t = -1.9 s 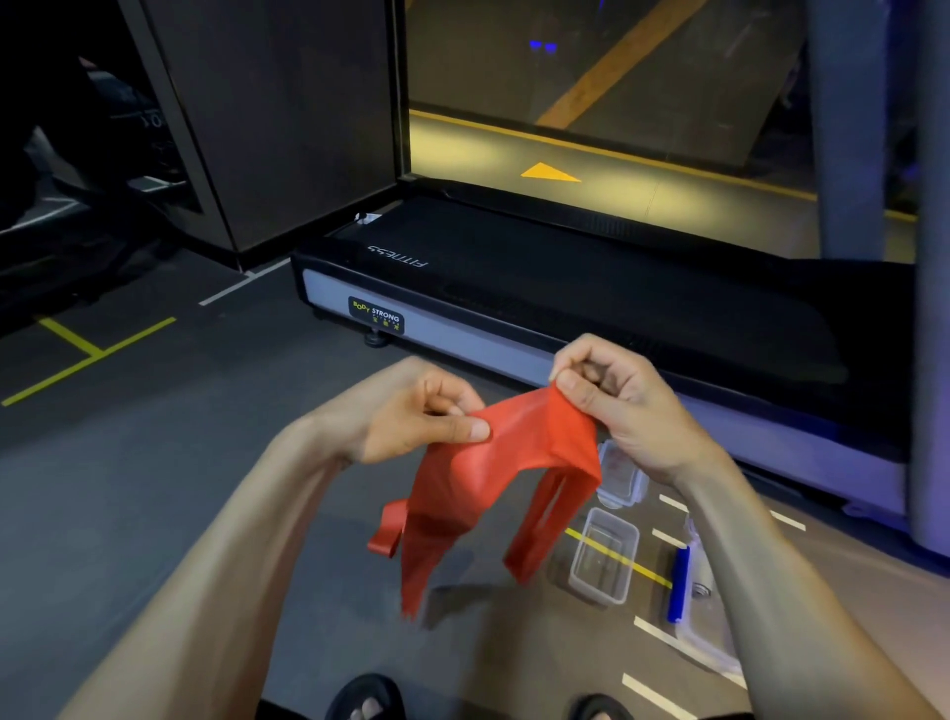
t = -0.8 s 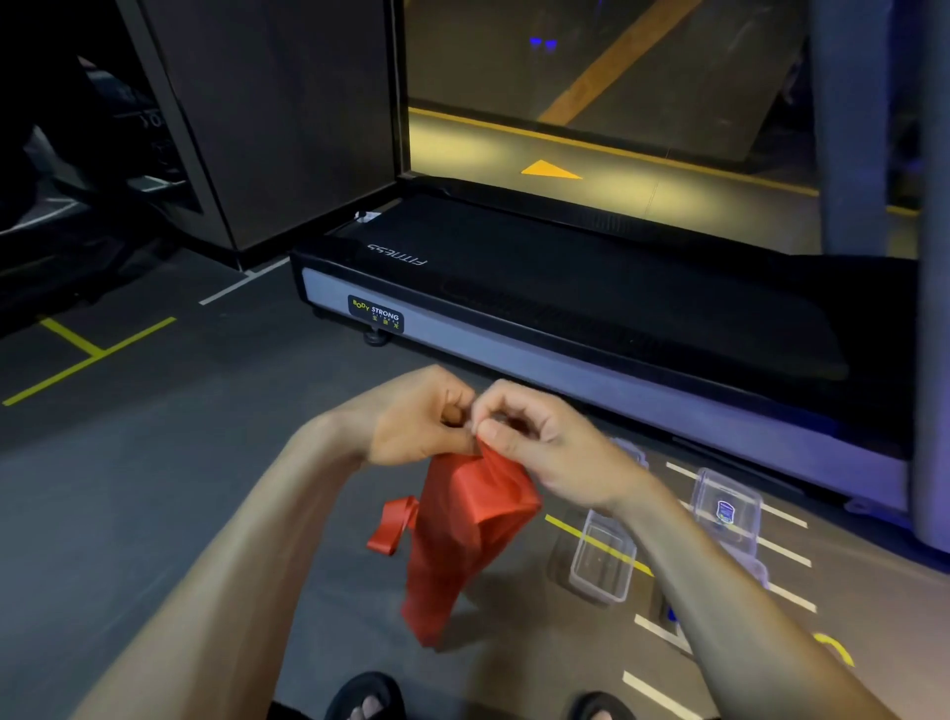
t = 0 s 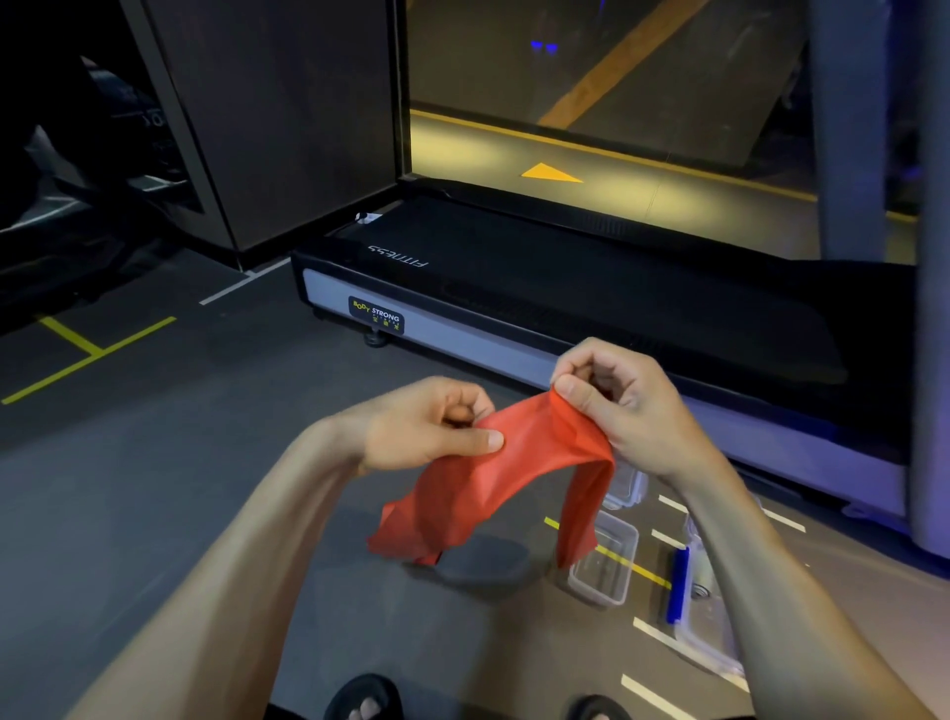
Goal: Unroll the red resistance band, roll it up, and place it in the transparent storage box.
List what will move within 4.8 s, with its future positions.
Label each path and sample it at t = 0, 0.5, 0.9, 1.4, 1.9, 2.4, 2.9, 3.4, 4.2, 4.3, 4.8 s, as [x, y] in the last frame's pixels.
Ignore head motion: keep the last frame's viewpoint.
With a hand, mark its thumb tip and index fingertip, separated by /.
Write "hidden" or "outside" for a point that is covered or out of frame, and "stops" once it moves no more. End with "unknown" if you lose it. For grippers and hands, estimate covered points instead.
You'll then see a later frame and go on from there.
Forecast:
red resistance band: [517, 453] [520, 461] [537, 452] [532, 451] [527, 463] [524, 457] [529, 461] [529, 437] [528, 423] [529, 423] [534, 411]
left hand: [495, 443]/[482, 442] [490, 458]/[482, 455] [499, 442]/[495, 449] [502, 449]/[500, 442] [506, 441]/[506, 443] [512, 453]/[494, 452] [506, 446]/[498, 445] [498, 425]/[491, 426] [503, 421]/[483, 418] [502, 419]/[482, 417] [508, 410]/[506, 398]
right hand: [555, 381]/[556, 391] [544, 393]/[546, 402] [570, 380]/[568, 388] [567, 385]/[566, 393] [564, 382]/[566, 391] [569, 381]/[570, 389] [573, 383]/[575, 391] [579, 384]/[581, 390] [575, 380]/[576, 387] [577, 380]/[578, 386] [584, 372]/[585, 380]

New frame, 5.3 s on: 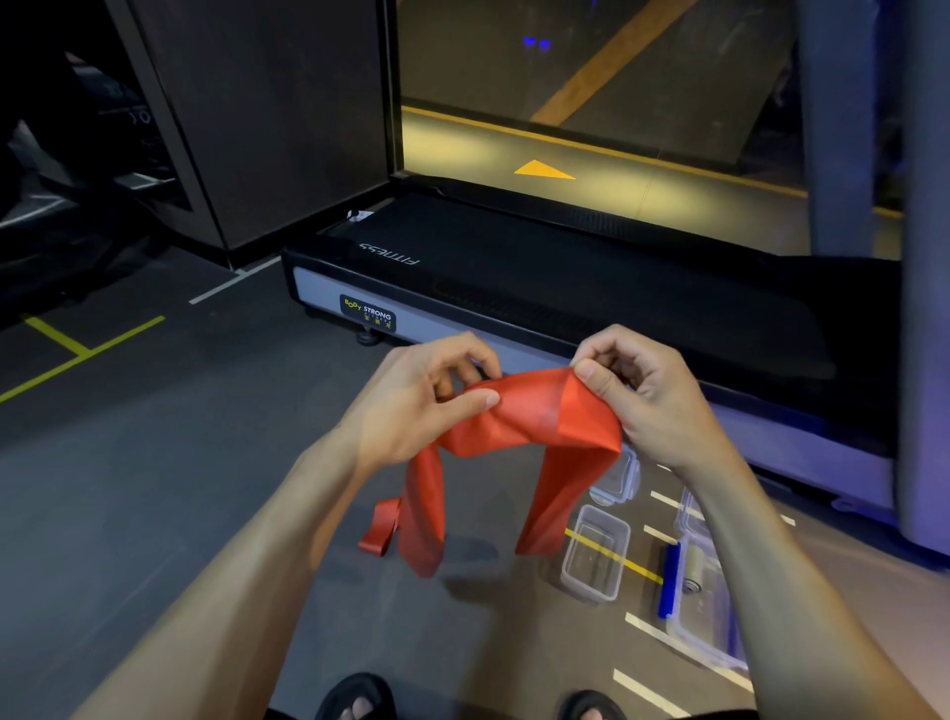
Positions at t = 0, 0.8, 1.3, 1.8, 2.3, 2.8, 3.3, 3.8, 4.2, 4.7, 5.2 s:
red resistance band: [522, 413] [522, 418] [530, 418] [528, 432] [523, 427] [493, 452] [453, 508] [523, 445] [529, 447] [528, 466] [512, 456]
left hand: [494, 399]/[491, 382] [497, 401]/[488, 396] [490, 399]/[485, 398] [487, 415]/[484, 414] [487, 406]/[491, 385] [488, 416]/[487, 420] [473, 437]/[472, 437] [489, 445]/[457, 455] [504, 453]/[486, 453] [500, 437]/[506, 444] [487, 460]/[465, 466]
right hand: [576, 364]/[577, 373] [578, 361]/[580, 369] [578, 361]/[579, 368] [578, 362]/[579, 370] [579, 362]/[581, 370] [563, 394]/[560, 404] [481, 419]/[486, 427] [551, 379]/[553, 388] [553, 386]/[555, 395] [571, 358]/[569, 366] [554, 404]/[552, 412]

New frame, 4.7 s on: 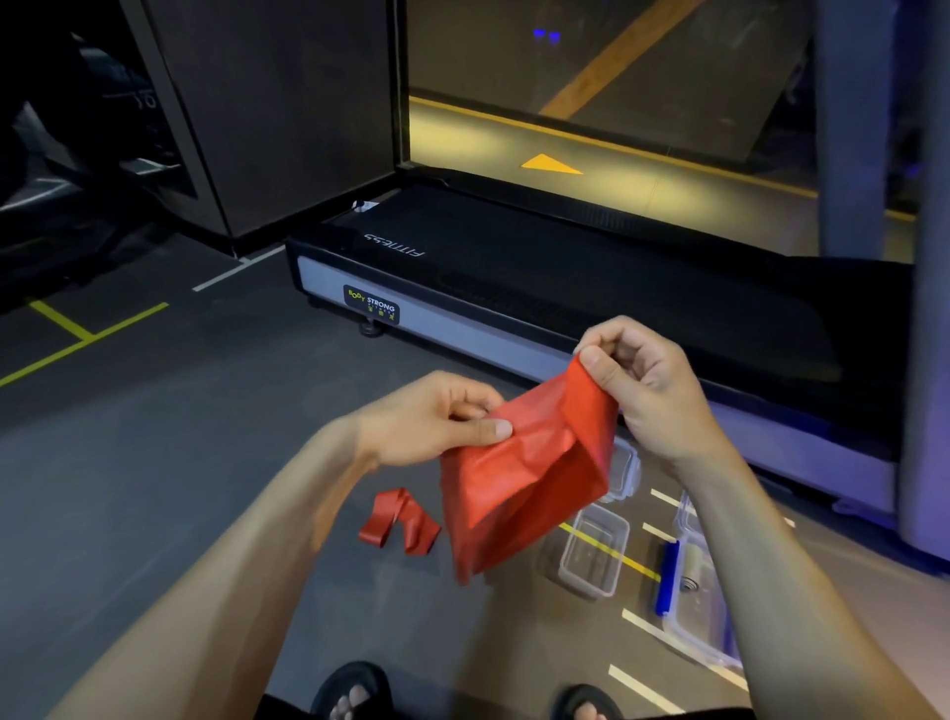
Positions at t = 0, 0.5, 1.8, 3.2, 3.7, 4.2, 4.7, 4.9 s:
red resistance band: [531, 460] [516, 450] [525, 454] [531, 433] [526, 428] [527, 432] [497, 489] [488, 488]
left hand: [504, 431]/[509, 438] [490, 453]/[468, 458] [496, 423]/[494, 419] [481, 429]/[473, 427] [482, 414]/[485, 402] [484, 417]/[483, 415] [499, 452]/[492, 451] [477, 443]/[476, 445]
right hand: [578, 353]/[576, 361] [560, 399]/[557, 407] [564, 366]/[565, 375] [572, 384]/[573, 391] [576, 382]/[575, 389] [575, 384]/[578, 393] [505, 423]/[500, 428] [490, 426]/[487, 432]

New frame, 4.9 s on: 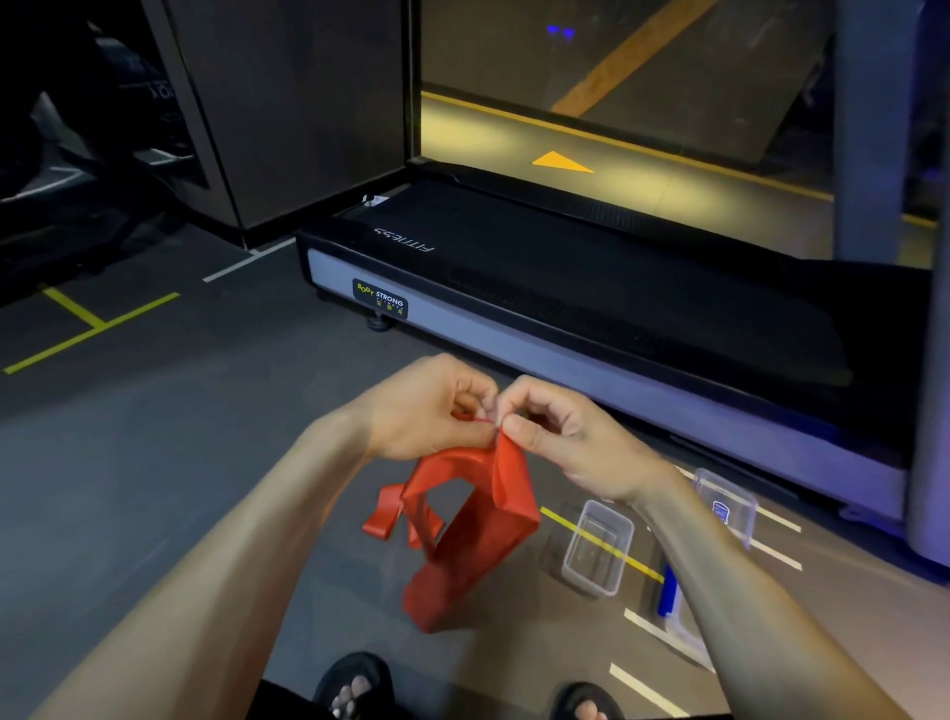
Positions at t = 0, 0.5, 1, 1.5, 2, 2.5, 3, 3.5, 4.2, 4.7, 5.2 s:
red resistance band: [497, 482] [506, 469] [525, 443] [510, 457] [503, 459] [507, 449] [516, 434] [524, 430] [513, 441] [464, 491] [473, 472]
left hand: [487, 437]/[487, 440] [488, 441]/[470, 449] [488, 428]/[490, 433] [473, 467]/[465, 477] [472, 447]/[454, 449] [462, 457]/[447, 457] [468, 454]/[453, 449] [473, 447]/[457, 440] [480, 444]/[459, 443] [468, 454]/[449, 451] [483, 449]/[474, 448]
right hand: [501, 421]/[497, 426] [528, 390]/[527, 401] [563, 386]/[564, 398] [540, 391]/[541, 400] [525, 413]/[527, 422] [547, 400]/[547, 408] [557, 389]/[557, 395] [567, 386]/[568, 392] [556, 404]/[554, 408] [475, 427]/[476, 432] [492, 412]/[495, 420]

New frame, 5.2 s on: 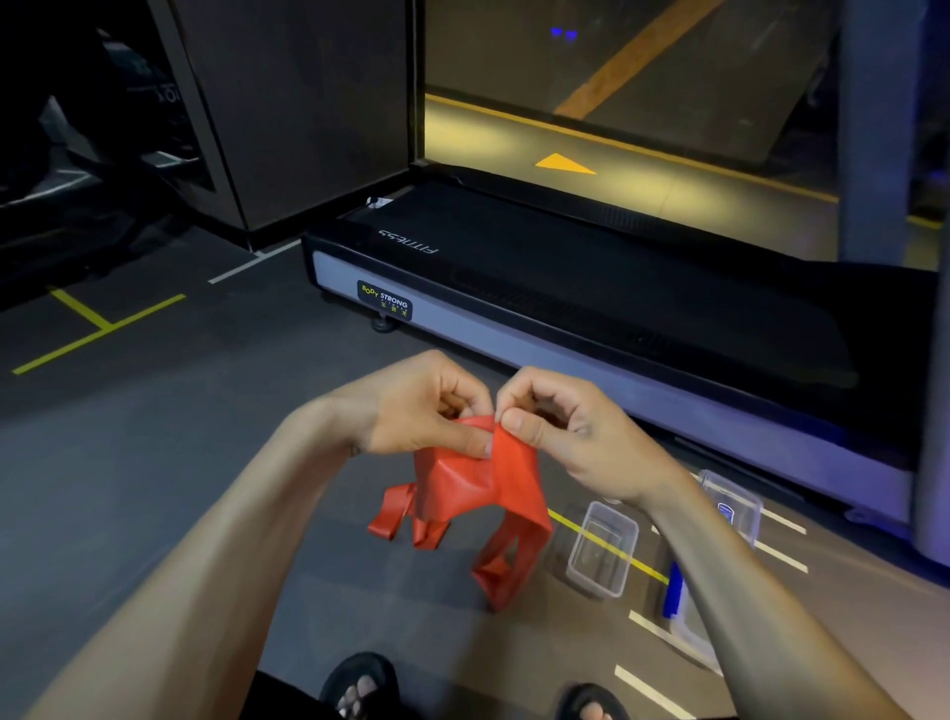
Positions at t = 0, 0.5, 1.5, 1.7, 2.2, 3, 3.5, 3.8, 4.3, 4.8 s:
red resistance band: [482, 472] [493, 472] [541, 451] [540, 456] [550, 417] [512, 460] [504, 453] [494, 463] [495, 462] [504, 452]
left hand: [492, 450]/[483, 448] [488, 450]/[477, 452] [496, 456]/[481, 454] [498, 461]/[485, 452] [496, 431]/[486, 433] [470, 431]/[471, 437] [470, 435]/[459, 434] [429, 492]/[411, 465] [418, 490]/[408, 462] [452, 438]/[417, 460]
right hand: [501, 413]/[503, 421] [515, 419]/[515, 425] [575, 393]/[576, 399] [572, 392]/[573, 399] [578, 395]/[578, 403] [562, 443]/[563, 446] [558, 442]/[558, 446] [546, 446]/[547, 447] [539, 444]/[540, 448] [561, 430]/[562, 434]

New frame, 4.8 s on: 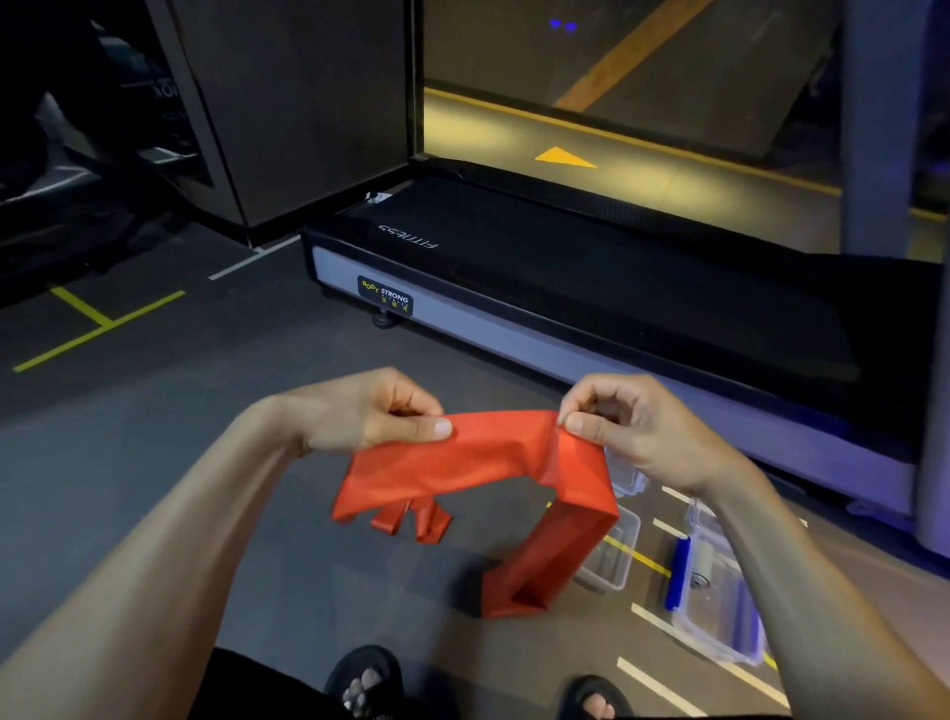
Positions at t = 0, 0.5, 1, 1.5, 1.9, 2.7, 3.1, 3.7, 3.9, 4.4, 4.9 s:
red resistance band: [508, 445] [511, 442] [521, 453] [536, 447] [529, 462] [468, 511] [503, 502] [513, 485] [521, 460] [540, 446] [544, 449]
left hand: [455, 432]/[420, 454] [458, 433]/[434, 447] [472, 458]/[450, 470] [461, 452]/[440, 463] [464, 471]/[456, 476] [479, 475]/[467, 473] [492, 471]/[475, 480] [489, 478]/[476, 472] [488, 467]/[469, 468] [483, 451]/[467, 456] [488, 436]/[459, 451]
right hand: [564, 424]/[565, 427] [573, 421]/[574, 425] [584, 428]/[581, 433] [594, 420]/[591, 425] [583, 437]/[585, 443] [495, 457]/[494, 462] [520, 446]/[524, 453] [547, 439]/[549, 444] [558, 427]/[559, 434] [576, 421]/[577, 425] [583, 421]/[584, 428]

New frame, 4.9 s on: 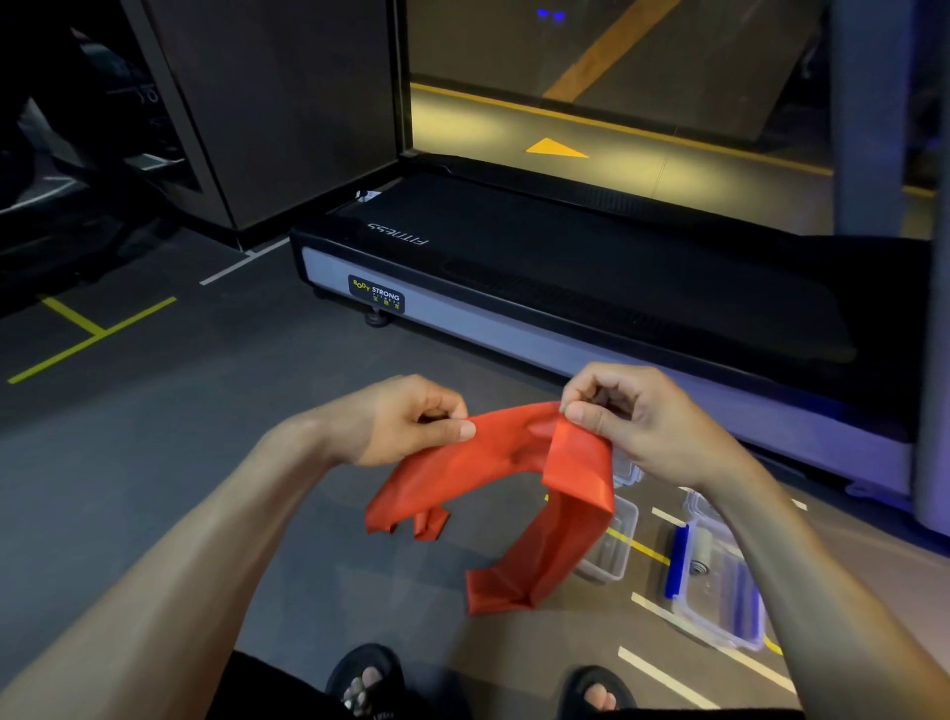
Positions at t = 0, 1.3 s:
red resistance band: [527, 441] [503, 461]
left hand: [470, 430]/[442, 446] [463, 437]/[461, 437]
right hand: [565, 412]/[567, 418] [516, 420]/[521, 427]

